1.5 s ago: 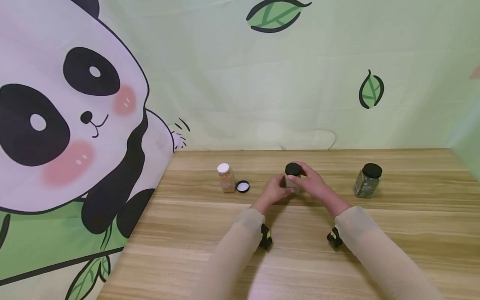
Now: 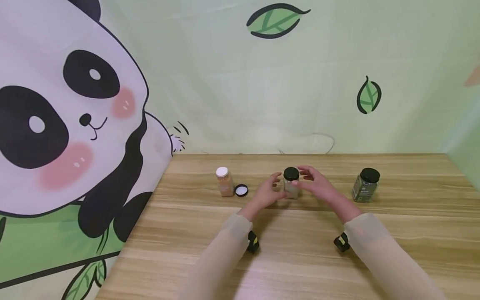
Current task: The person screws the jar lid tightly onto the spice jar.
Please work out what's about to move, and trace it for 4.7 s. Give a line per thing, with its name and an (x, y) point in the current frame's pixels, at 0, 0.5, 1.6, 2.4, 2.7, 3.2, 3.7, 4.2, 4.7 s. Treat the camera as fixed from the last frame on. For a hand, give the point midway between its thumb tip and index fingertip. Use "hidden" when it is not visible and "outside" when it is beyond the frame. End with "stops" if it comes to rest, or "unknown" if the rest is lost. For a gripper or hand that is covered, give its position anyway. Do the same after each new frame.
left hand: (279, 180) (275, 178) (265, 193) (251, 197) (244, 197) (227, 193) (213, 187) (211, 181) (215, 176)
right hand: (288, 172) (295, 175) (285, 197) (265, 205) (259, 204) (249, 202) (243, 194) (239, 190) (240, 188)

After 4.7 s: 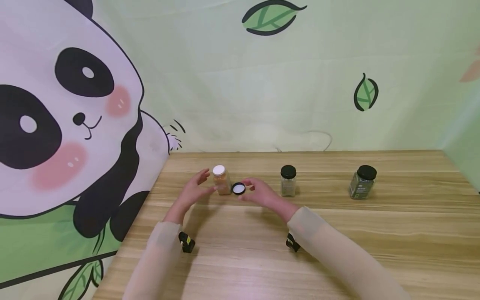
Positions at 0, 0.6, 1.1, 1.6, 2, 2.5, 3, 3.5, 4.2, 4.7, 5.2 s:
black screw lid with white liner: (239, 188) (239, 188) (239, 188) (238, 188) (238, 188) (240, 185) (240, 175) (235, 170) (232, 168) (230, 167) (222, 166)
left hand: (213, 175) (217, 174) (219, 176) (221, 178) stops
right hand: (238, 187) (237, 186) (237, 186) (236, 186) (235, 187) (236, 184) (236, 176) (231, 170) (228, 169) (226, 167) (218, 167)

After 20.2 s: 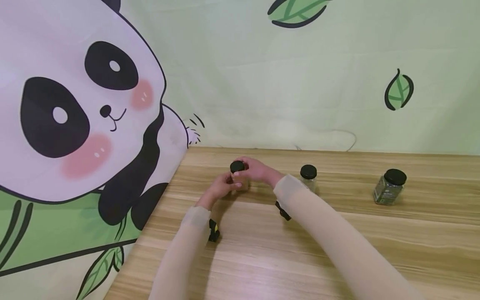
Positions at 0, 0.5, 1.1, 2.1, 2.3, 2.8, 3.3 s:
right hand: (232, 166) (232, 166) (232, 166) (232, 166) (233, 166) (234, 168) (241, 171)

